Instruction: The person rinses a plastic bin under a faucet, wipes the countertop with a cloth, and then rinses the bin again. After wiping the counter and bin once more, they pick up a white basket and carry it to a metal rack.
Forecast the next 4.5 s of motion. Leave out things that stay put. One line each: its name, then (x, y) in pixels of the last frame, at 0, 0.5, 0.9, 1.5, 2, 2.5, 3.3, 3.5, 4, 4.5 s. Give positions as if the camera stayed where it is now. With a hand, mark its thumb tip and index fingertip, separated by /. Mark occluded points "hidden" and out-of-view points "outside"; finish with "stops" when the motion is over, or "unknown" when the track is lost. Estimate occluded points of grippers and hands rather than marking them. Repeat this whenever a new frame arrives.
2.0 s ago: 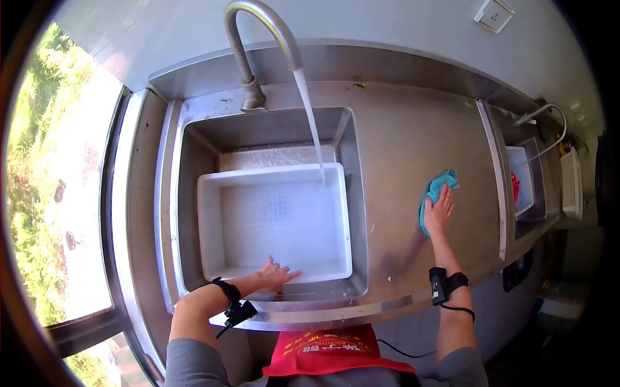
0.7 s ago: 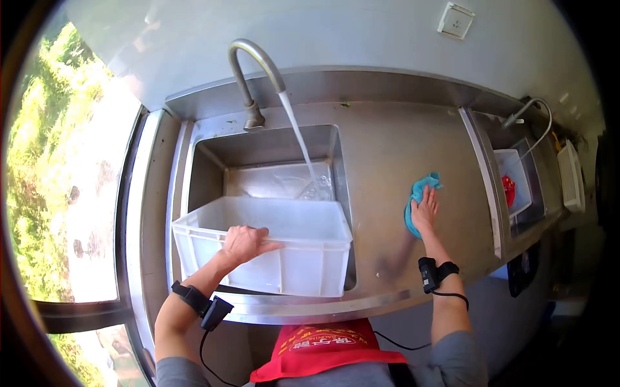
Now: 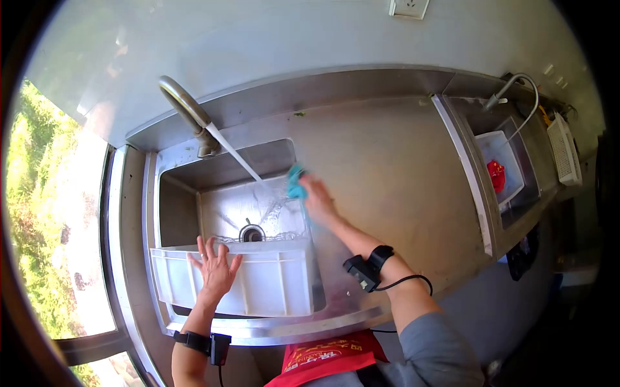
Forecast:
white plastic bin: (235, 277) (246, 282) (248, 290) (245, 292) (249, 288) (258, 277) (251, 281) (252, 280) (259, 273) (258, 268)
teal cloth: (296, 182) (443, 220) (476, 252) (325, 256) (481, 249) (442, 151) (392, 182) (486, 193) (480, 156) (455, 133)
left hand: (239, 260)/(225, 253) (250, 275)/(225, 254) (247, 281)/(224, 261) (249, 284)/(222, 264) (250, 284)/(221, 261) (262, 279)/(227, 255) (261, 281)/(224, 258) (258, 281)/(223, 257) (264, 272)/(227, 248) (265, 272)/(229, 247)
right hand: (307, 194)/(305, 179) (459, 218)/(447, 207) (473, 255)/(480, 244) (338, 248)/(335, 237) (478, 242)/(485, 231) (426, 157)/(435, 142) (406, 170)/(393, 165) (496, 190)/(488, 185) (474, 154)/(479, 147) (444, 140)/(447, 126)

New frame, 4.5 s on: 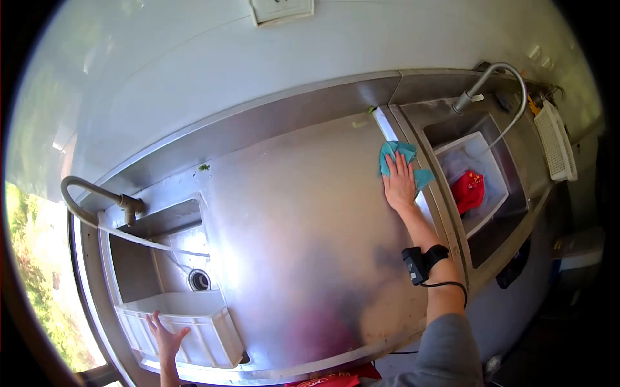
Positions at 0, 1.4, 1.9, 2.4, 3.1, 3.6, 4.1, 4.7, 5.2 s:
white plastic bin: (182, 329) (175, 331) (173, 337) (175, 332) (177, 331) (170, 329) (166, 326) (159, 324) (166, 328)
teal cloth: (402, 163) (363, 146) (186, 252) (385, 124) (360, 134) (275, 151) (173, 204) (154, 192) (219, 204)
right hand: (386, 174)/(390, 154) (351, 160)/(357, 142) (191, 255)/(181, 240) (382, 117)/(391, 103) (363, 124)/(361, 115) (268, 157)/(271, 140) (179, 204)/(168, 201) (159, 197)/(151, 193) (227, 189)/(221, 183)

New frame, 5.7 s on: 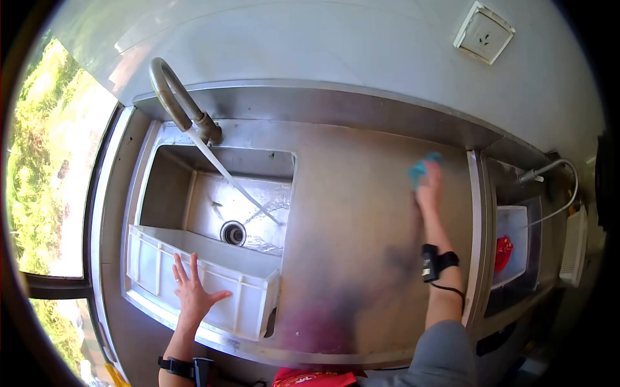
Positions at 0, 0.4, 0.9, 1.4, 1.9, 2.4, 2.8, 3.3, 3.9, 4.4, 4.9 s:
white plastic bin: (203, 279) (188, 286) (163, 282) (152, 271) (141, 256) (143, 261) (147, 261) (159, 266) (152, 259) (147, 261) (144, 255)
teal cloth: (422, 169) (253, 214) (190, 221) (146, 159) (155, 128) (189, 136) (166, 128) (187, 171) (220, 127) (209, 184) (189, 122)
left hand: (229, 296)/(193, 255) (216, 297)/(189, 259) (158, 293)/(144, 268) (140, 291)/(136, 269) (128, 286)/(128, 267) (129, 287)/(128, 267) (131, 288)/(129, 267) (137, 290)/(138, 272) (132, 287)/(132, 268) stops
right hand: (425, 178)/(425, 166) (261, 214)/(254, 203) (181, 207)/(184, 197) (139, 151)/(146, 140) (154, 145)/(150, 134) (185, 151)/(187, 141) (169, 140)/(163, 129) (189, 162)/(191, 157) (221, 122)/(221, 108) (210, 176)/(208, 174) (189, 125)/(192, 117)

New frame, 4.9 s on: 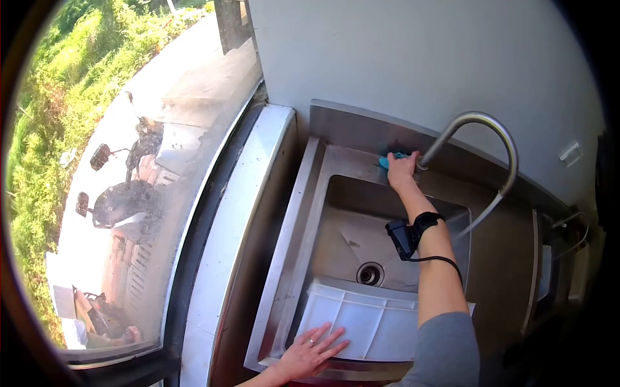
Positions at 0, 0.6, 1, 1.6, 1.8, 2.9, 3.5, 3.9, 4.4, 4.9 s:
white plastic bin: (378, 318) (378, 320) (385, 325) (400, 331) (401, 328) (402, 332) (400, 328) (392, 338) (407, 282) (393, 266)
teal cloth: (392, 161) (369, 248) (368, 171) (418, 278) (453, 247) (442, 222) (455, 231) (475, 254) (499, 282) (499, 303)
left hand: (328, 363)/(348, 340) (326, 364)/(347, 341) (333, 366)/(350, 343) (375, 334)/(382, 314) (386, 334)/(393, 310) (392, 331)/(398, 309) (403, 318)/(407, 297) (401, 337)/(395, 322) (405, 317)/(405, 309) (375, 316)/(376, 309)
right hand: (395, 164)/(394, 155) (377, 235)/(367, 229) (391, 168)/(382, 155) (431, 270)/(421, 266) (467, 249)/(462, 237) (464, 216)/(469, 206) (475, 227)/(477, 224) (493, 251)/(496, 250) (517, 278)/(518, 278) (517, 305)/(517, 305)

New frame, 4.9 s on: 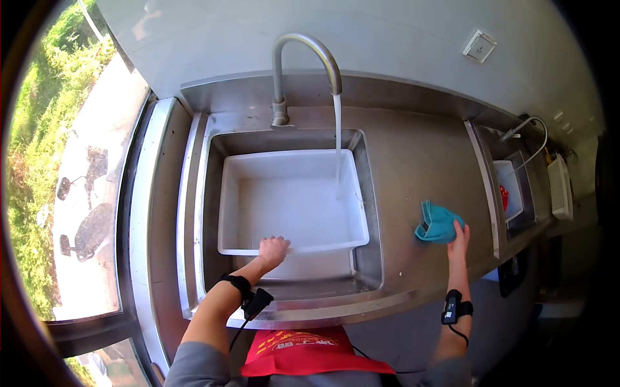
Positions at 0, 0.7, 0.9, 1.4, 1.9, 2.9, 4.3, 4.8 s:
teal cloth: (438, 223) (442, 252) (430, 256) (506, 256) (530, 264) (564, 206) hidden hidden
white perforated basket: (560, 188) (560, 188) (560, 188) (560, 188) (560, 188) (560, 188) (529, 303) (495, 384)
left hand: (283, 253)/(283, 246) (318, 272)/(316, 265) (360, 290)/(359, 282) (483, 287)/(479, 284) (527, 254)/(524, 254) (573, 213)/(568, 208) (552, 300)/(550, 299) (524, 367)/(521, 370)
right hand: (457, 220)/(459, 222) (457, 254)/(463, 247) (438, 261)/(440, 253) (524, 261)/(522, 252) (540, 268)/(539, 265) (552, 271)/(549, 269) (527, 346)/(527, 337) outside

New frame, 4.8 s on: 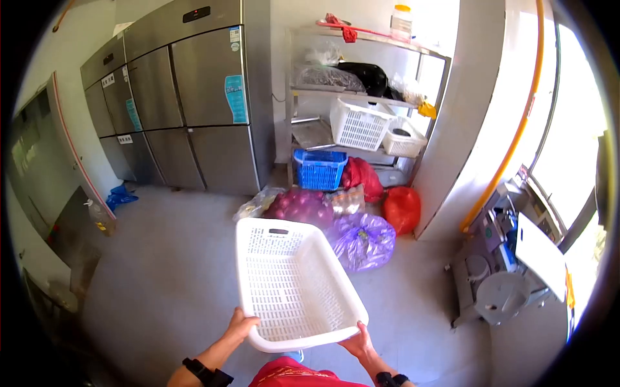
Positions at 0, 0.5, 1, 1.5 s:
white perforated basket: (296, 283) (345, 201) (328, 141) (318, 123)
left hand: (258, 321)/(261, 312) (318, 213)/(319, 207) (315, 140)/(315, 137) (304, 127)/(300, 128)
right hand: (360, 322)/(344, 316) (380, 238)/(374, 235) (361, 163)/(356, 165) (346, 140)/(344, 142)

